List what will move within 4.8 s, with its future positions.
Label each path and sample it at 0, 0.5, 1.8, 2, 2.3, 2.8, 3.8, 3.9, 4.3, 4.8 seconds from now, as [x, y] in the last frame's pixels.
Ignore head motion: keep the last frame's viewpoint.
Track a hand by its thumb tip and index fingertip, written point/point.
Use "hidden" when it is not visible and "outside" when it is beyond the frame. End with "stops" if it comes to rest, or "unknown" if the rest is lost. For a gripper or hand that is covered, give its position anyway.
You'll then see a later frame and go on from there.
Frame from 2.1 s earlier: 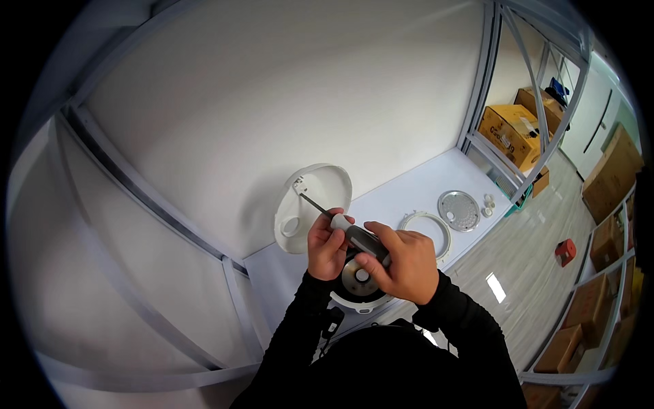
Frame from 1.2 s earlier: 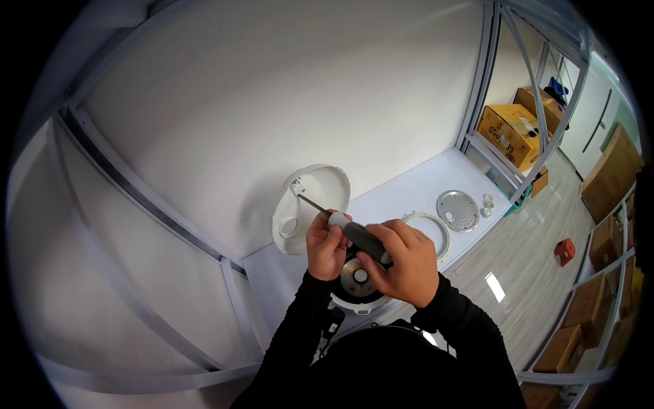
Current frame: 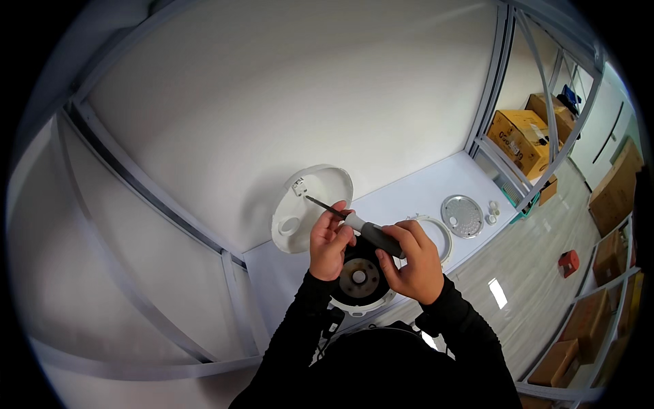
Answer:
screwdriver with grey and white handle: [360, 225] [400, 230] [497, 210] [498, 208] [494, 214] [488, 233] [500, 230] [499, 229] [465, 230] [376, 241]
left hand: [348, 228]/[342, 203] [384, 245]/[382, 223] [411, 250]/[410, 250] [414, 247]/[413, 246] [428, 230]/[427, 231] [439, 231]/[438, 228] [453, 228]/[453, 228] [452, 226]/[453, 225] [428, 223]/[426, 217] [368, 244]/[365, 237]
right hand: [381, 252]/[386, 228] [415, 246]/[416, 222] [503, 222]/[502, 204] [505, 221]/[504, 204] [502, 225]/[501, 209] [498, 241]/[494, 227] [508, 240]/[507, 224] [507, 240]/[505, 223] [478, 245]/[471, 225] [395, 262]/[387, 239]

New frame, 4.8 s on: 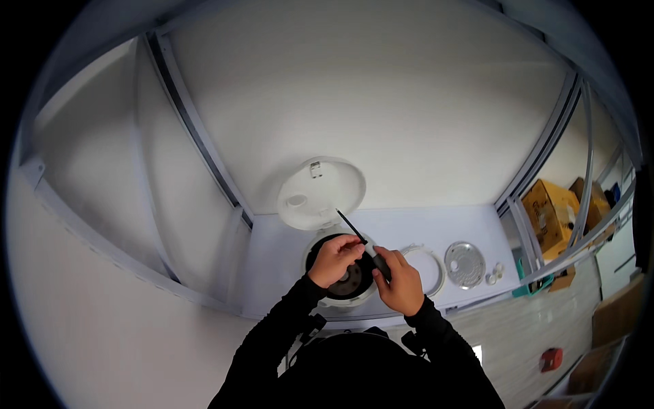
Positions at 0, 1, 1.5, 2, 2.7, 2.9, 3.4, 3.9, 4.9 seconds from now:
screwdriver with grey and white handle: [369, 247] [355, 249] stops
left hand: [362, 247]/[363, 241] [350, 246]/[356, 242] [347, 250]/[356, 238] [351, 252]/[358, 237] stops
right hand: [378, 273]/[379, 249] [358, 274]/[363, 252] [350, 273]/[359, 251] [355, 274]/[367, 257] [356, 272]/[374, 257] [356, 272]/[373, 257] [358, 268]/[369, 259] [368, 264]/[374, 255] [350, 275]/[365, 255]

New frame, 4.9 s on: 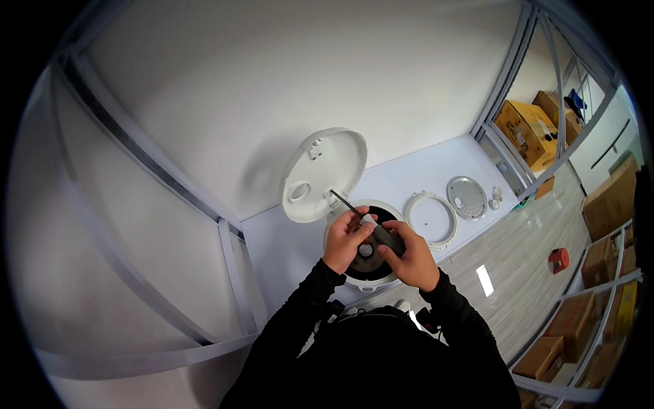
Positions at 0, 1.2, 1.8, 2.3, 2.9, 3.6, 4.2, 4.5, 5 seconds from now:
screwdriver with grey and white handle: [369, 222] [428, 207] [485, 190] [490, 204] [488, 206] [485, 208] stops
left hand: [368, 224]/[367, 210] [404, 237]/[399, 216] [424, 228]/[420, 219] [415, 230]/[409, 223] [414, 227]/[410, 229] [422, 217]/[417, 219] [435, 206]/[435, 202] [434, 207]/[435, 204] [436, 214]/[437, 210]
right hand: [379, 250]/[385, 224] [446, 225]/[444, 205] [494, 203]/[494, 188] [500, 213]/[498, 200] [497, 214]/[496, 201] [494, 216]/[493, 203] [493, 218]/[491, 205] stops

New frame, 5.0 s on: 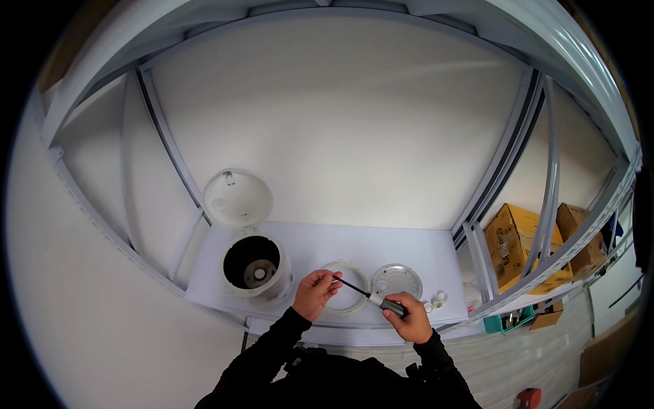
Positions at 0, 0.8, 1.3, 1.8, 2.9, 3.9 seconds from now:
screwdriver with grey and white handle: [375, 299] [343, 303] [284, 274] [260, 267] [262, 252] [259, 251]
left hand: [327, 277]/[331, 275] [292, 279]/[297, 278] [247, 245]/[251, 245] [241, 232]/[247, 234] [261, 252]/[271, 249] [260, 252]/[270, 246]
right hand: [384, 313]/[387, 299] [354, 318]/[357, 303] [295, 291]/[295, 278] [260, 283]/[270, 274] [255, 264]/[267, 257] [249, 267]/[264, 255]

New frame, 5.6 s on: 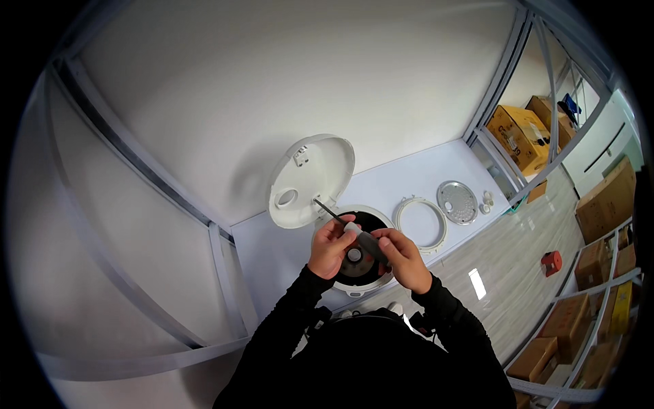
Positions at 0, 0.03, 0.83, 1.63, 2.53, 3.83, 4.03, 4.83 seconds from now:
screwdriver with grey and white handle: [354, 230] [353, 230] [352, 232] [350, 231] [384, 234] [456, 196] [455, 197] [453, 189]
left hand: [350, 230]/[352, 216] [350, 230]/[352, 217] [350, 231]/[353, 216] [346, 231]/[348, 213] [373, 245]/[370, 214] [450, 233]/[433, 206] stops
right hand: [378, 243]/[373, 236] [377, 244]/[373, 235] [369, 251]/[368, 239] [368, 251]/[369, 236] [394, 252]/[397, 237] [463, 212]/[462, 202] [461, 213]/[461, 203] [461, 205]/[458, 198]

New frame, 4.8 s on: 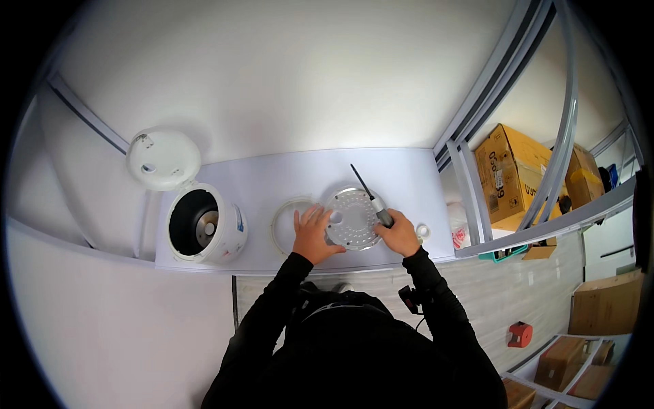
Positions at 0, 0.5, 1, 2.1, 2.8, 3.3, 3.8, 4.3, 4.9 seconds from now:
screwdriver with grey and white handle: [376, 204] [325, 216] [322, 217] [338, 212] [320, 228] [321, 225] [340, 212] [341, 214] [349, 223]
round perforated metal plate: [354, 218] [306, 231] [302, 230] [307, 228] stops
left hand: [343, 250]/[331, 211] [299, 261]/[285, 223] unknown
right hand: [376, 228]/[381, 218] [327, 239]/[336, 231] [319, 239]/[329, 238] [330, 232]/[340, 231] [326, 243]/[333, 226] [325, 241]/[333, 224] [336, 231]/[347, 225] [345, 232]/[352, 222] [359, 234]/[360, 221]

